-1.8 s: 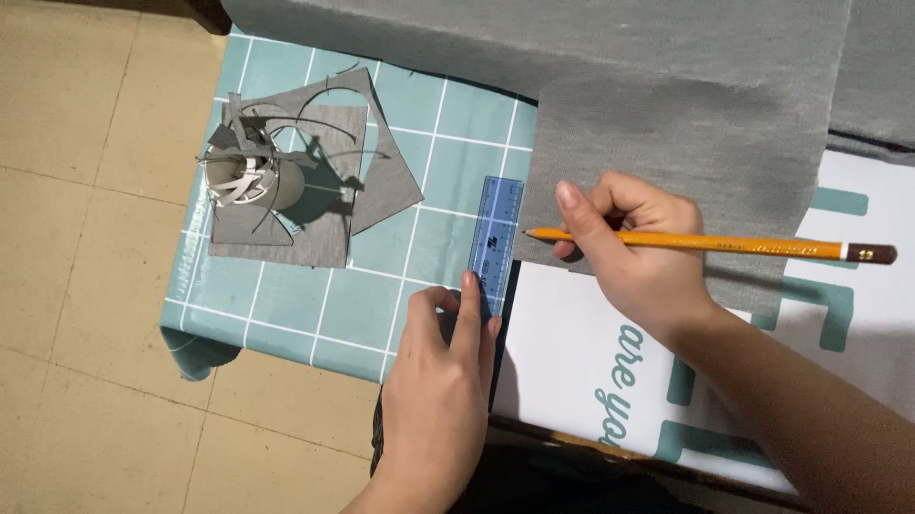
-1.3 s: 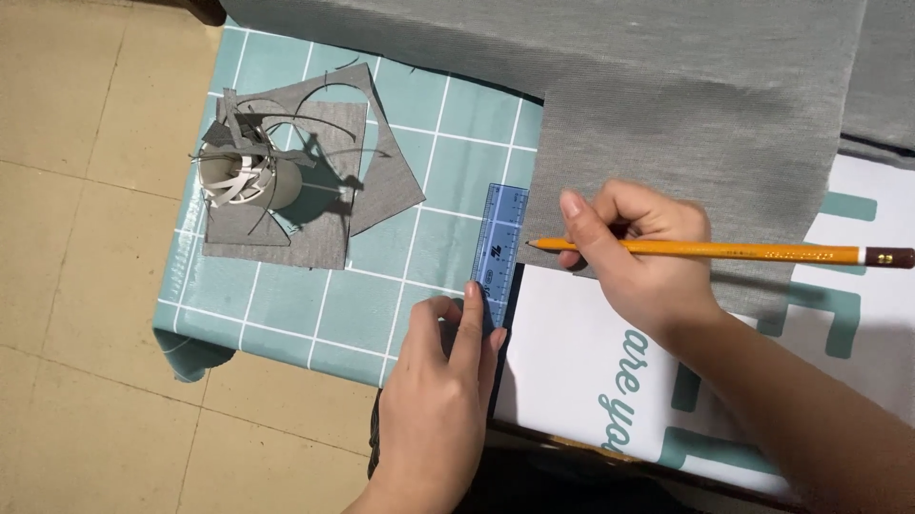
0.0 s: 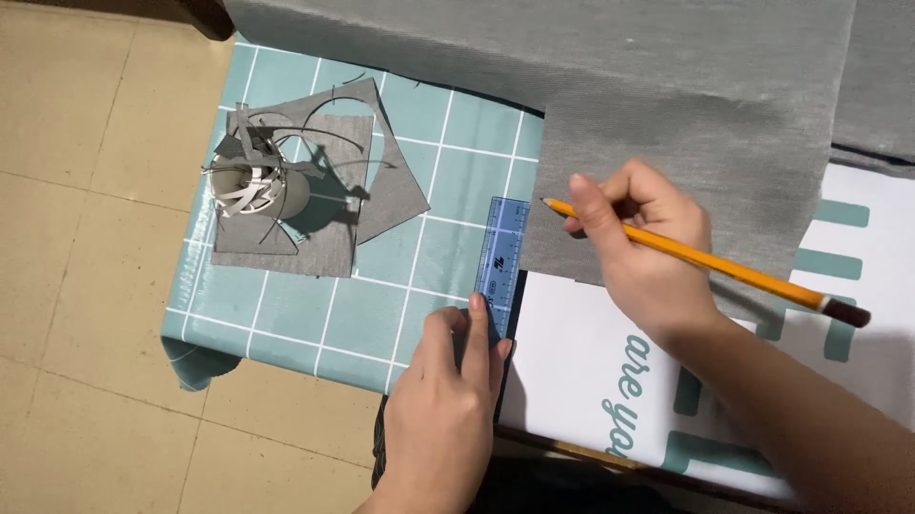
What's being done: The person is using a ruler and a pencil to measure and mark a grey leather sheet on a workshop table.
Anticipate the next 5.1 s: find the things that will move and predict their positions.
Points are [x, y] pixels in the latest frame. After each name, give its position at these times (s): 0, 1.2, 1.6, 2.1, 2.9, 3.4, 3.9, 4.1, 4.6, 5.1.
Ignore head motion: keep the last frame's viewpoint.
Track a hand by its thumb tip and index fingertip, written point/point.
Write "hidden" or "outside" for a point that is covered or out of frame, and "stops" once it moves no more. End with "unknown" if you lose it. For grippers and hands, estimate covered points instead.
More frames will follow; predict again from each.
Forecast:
yellow pencil: [703, 260] [693, 260] [694, 261] [693, 263] [692, 263] [681, 260] outside [859, 123] [804, 153] outside
large folded grey leather sheet: [632, 69] [632, 69] [632, 69] [632, 69] [632, 69] [632, 69] [632, 69] outside outside [622, 71]
right hand: [575, 188]/[590, 223] [560, 196]/[576, 238] [561, 197]/[577, 241] [559, 201]/[574, 239] [562, 202]/[574, 241] [571, 205]/[592, 246] [892, 17]/[906, 44] [865, 73]/outside [888, 70]/[850, 82] outside

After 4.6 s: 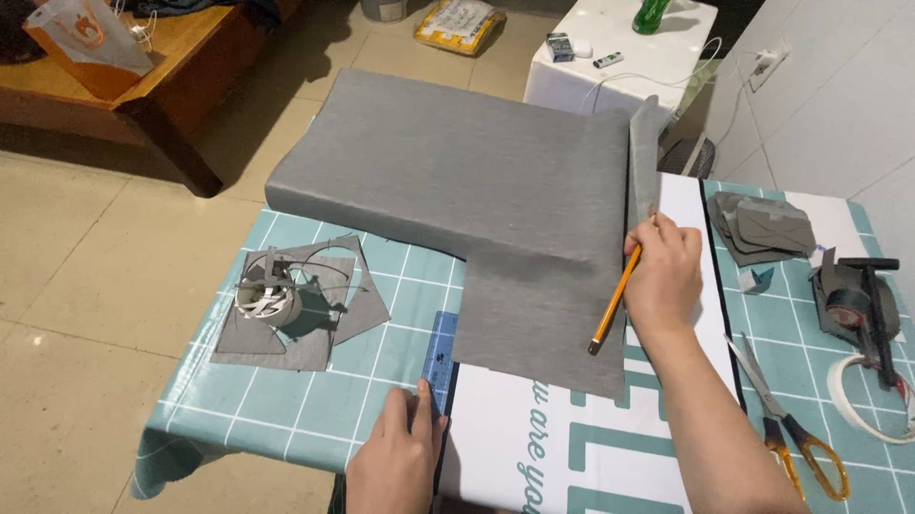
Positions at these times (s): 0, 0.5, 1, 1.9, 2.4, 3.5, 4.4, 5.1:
transparent blue ruler: [437, 376] [434, 378] [432, 373] [438, 356] stops
yellow pencil: [619, 290] [685, 290] [567, 334] [561, 342] [564, 334] [568, 331] [554, 333] [552, 329]
large folded grey leather sheet: [493, 196] [503, 222] stops
left hand: [437, 423]/[419, 381] [433, 416]/[418, 388] [430, 411]/[416, 382] [437, 387]/[424, 361] [436, 392]/[421, 367] stops
right hand: [644, 247]/[629, 252] [672, 254]/[689, 253] [494, 292]/[495, 306] [477, 318]/[484, 327] [480, 312]/[486, 329] [498, 295]/[502, 325] [472, 322]/[482, 354] [492, 294]/[488, 321]

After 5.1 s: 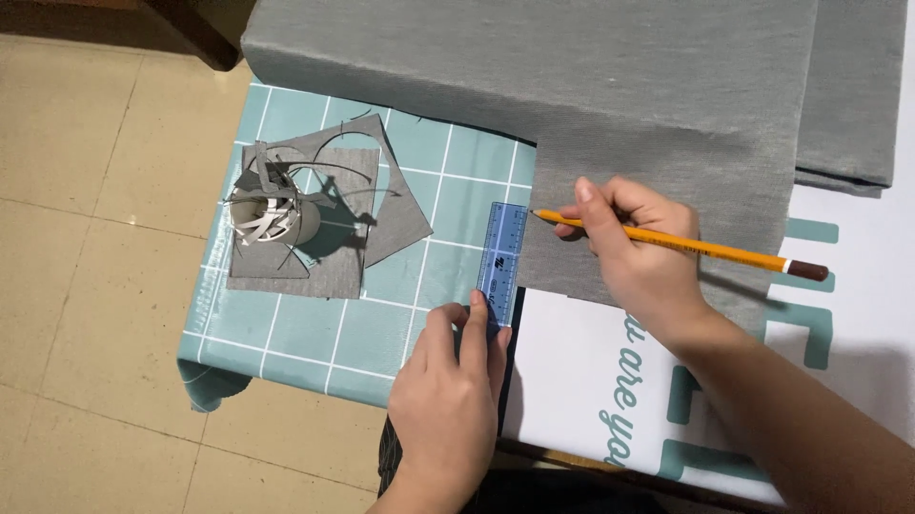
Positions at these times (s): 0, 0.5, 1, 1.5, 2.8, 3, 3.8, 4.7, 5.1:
transparent blue ruler: [497, 283] [495, 282] [495, 282] [497, 283] [488, 280] [493, 275] [485, 257] [486, 241] [480, 232]
yellow pencil: [676, 243] [673, 240] [675, 234] [681, 236] outside outside [846, 470] [823, 479] [872, 485]
left hand: [499, 323]/[476, 296] [498, 325]/[474, 296] [497, 323]/[473, 294] [497, 323]/[478, 296] [488, 341]/[455, 288] [487, 340]/[460, 309] [476, 327]/[462, 290] [469, 321]/[463, 281] [499, 303]/[450, 257]
right hand: [581, 190]/[570, 228] [573, 192]/[561, 228] [574, 186]/[588, 244] [586, 184]/[602, 244] [894, 388]/[841, 427] [835, 423]/[772, 439] [756, 394]/[717, 424] [737, 408]/[697, 434] [733, 405]/[701, 451]

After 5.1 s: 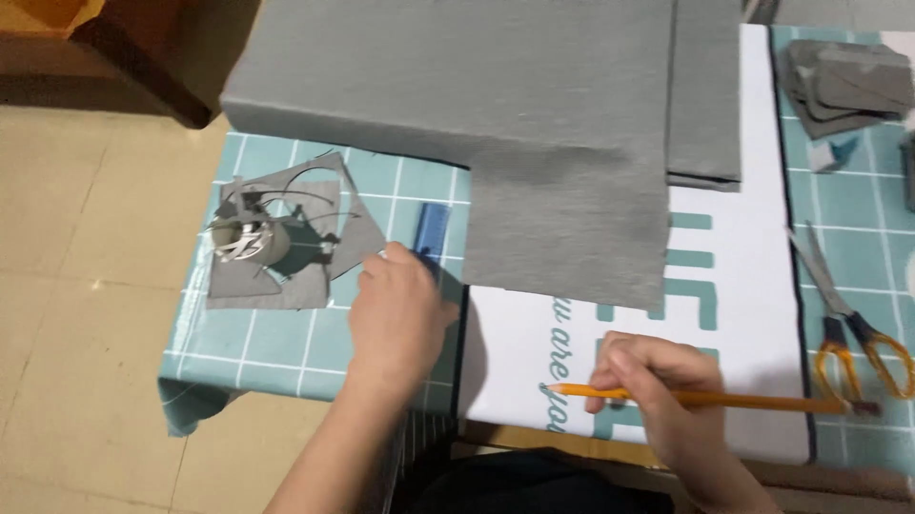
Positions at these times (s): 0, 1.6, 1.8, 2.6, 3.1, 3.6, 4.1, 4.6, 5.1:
transparent blue ruler: [427, 250] [535, 343] [528, 346] [541, 339] [587, 331] [642, 277] [639, 265] [636, 268] [632, 258]
yellow pencil: [711, 398] hidden hidden hidden [813, 346] [822, 267] [811, 285] [795, 304] [776, 289]
left hand: [449, 312]/[402, 272] [489, 312]/[478, 303] [486, 318]/[478, 308] [488, 305]/[478, 296] [480, 316]/[467, 278] [568, 327]/[563, 257] [560, 309]/[552, 248] stops
right hand: [614, 355]/[598, 397] [893, 506]/[890, 471] outside unknown

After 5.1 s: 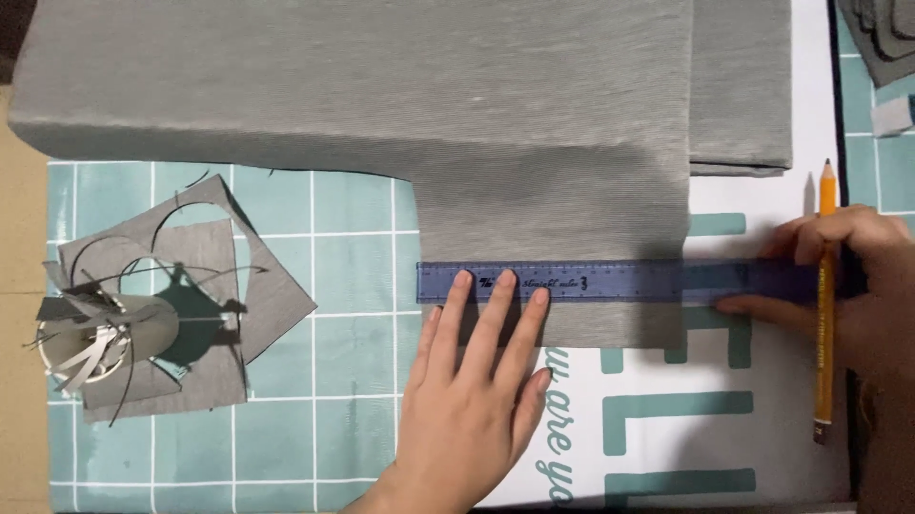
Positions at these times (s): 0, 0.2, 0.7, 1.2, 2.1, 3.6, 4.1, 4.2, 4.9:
yellow pencil: [825, 303] [823, 300] [826, 300] [810, 301] [780, 305] [743, 214] [729, 224] stops
right hand: [728, 306]/[807, 273] [727, 306]/[798, 263] [730, 307]/[800, 256] [756, 263]/[786, 248] [684, 311]/[722, 270] [580, 216]/[615, 264] [587, 191]/[644, 253] [586, 191]/[644, 254] [601, 182]/[651, 257]

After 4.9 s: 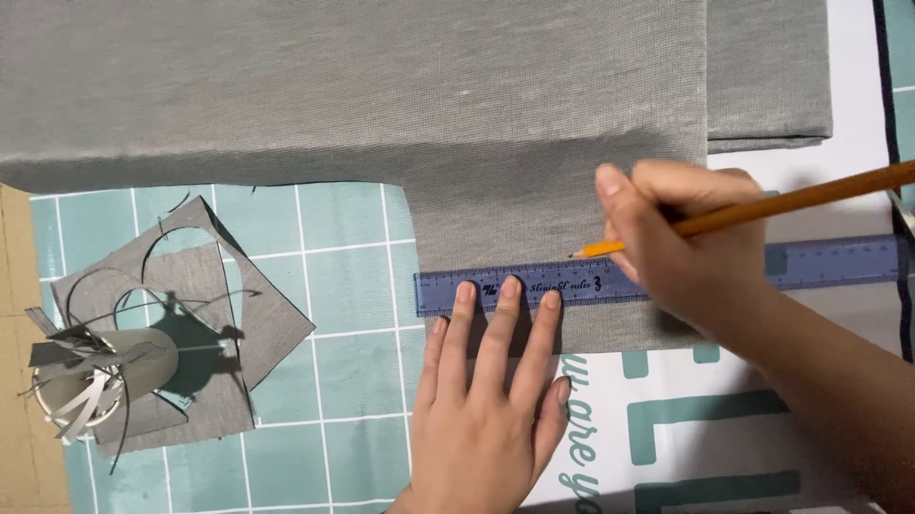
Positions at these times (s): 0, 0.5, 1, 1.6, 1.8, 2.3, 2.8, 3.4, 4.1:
yellow pencil: [755, 211] [751, 222] [748, 221] [778, 211] [781, 208] [793, 206] [797, 199] [757, 205] [752, 205]
left hand: [566, 382]/[554, 302] [565, 380]/[554, 300] [565, 380]/[554, 300] [567, 384]/[554, 302] [566, 387]/[553, 305] [567, 388]/[554, 307] [569, 389]/[554, 305] [565, 392]/[550, 308] [586, 396]/[601, 293]
right hand: [606, 175]/[667, 257] [590, 187]/[665, 249] [589, 186]/[664, 247] [587, 187]/[662, 252] [587, 188]/[660, 248] [587, 189]/[654, 255] [595, 181]/[663, 251] [586, 185]/[651, 259] [592, 175]/[650, 254]

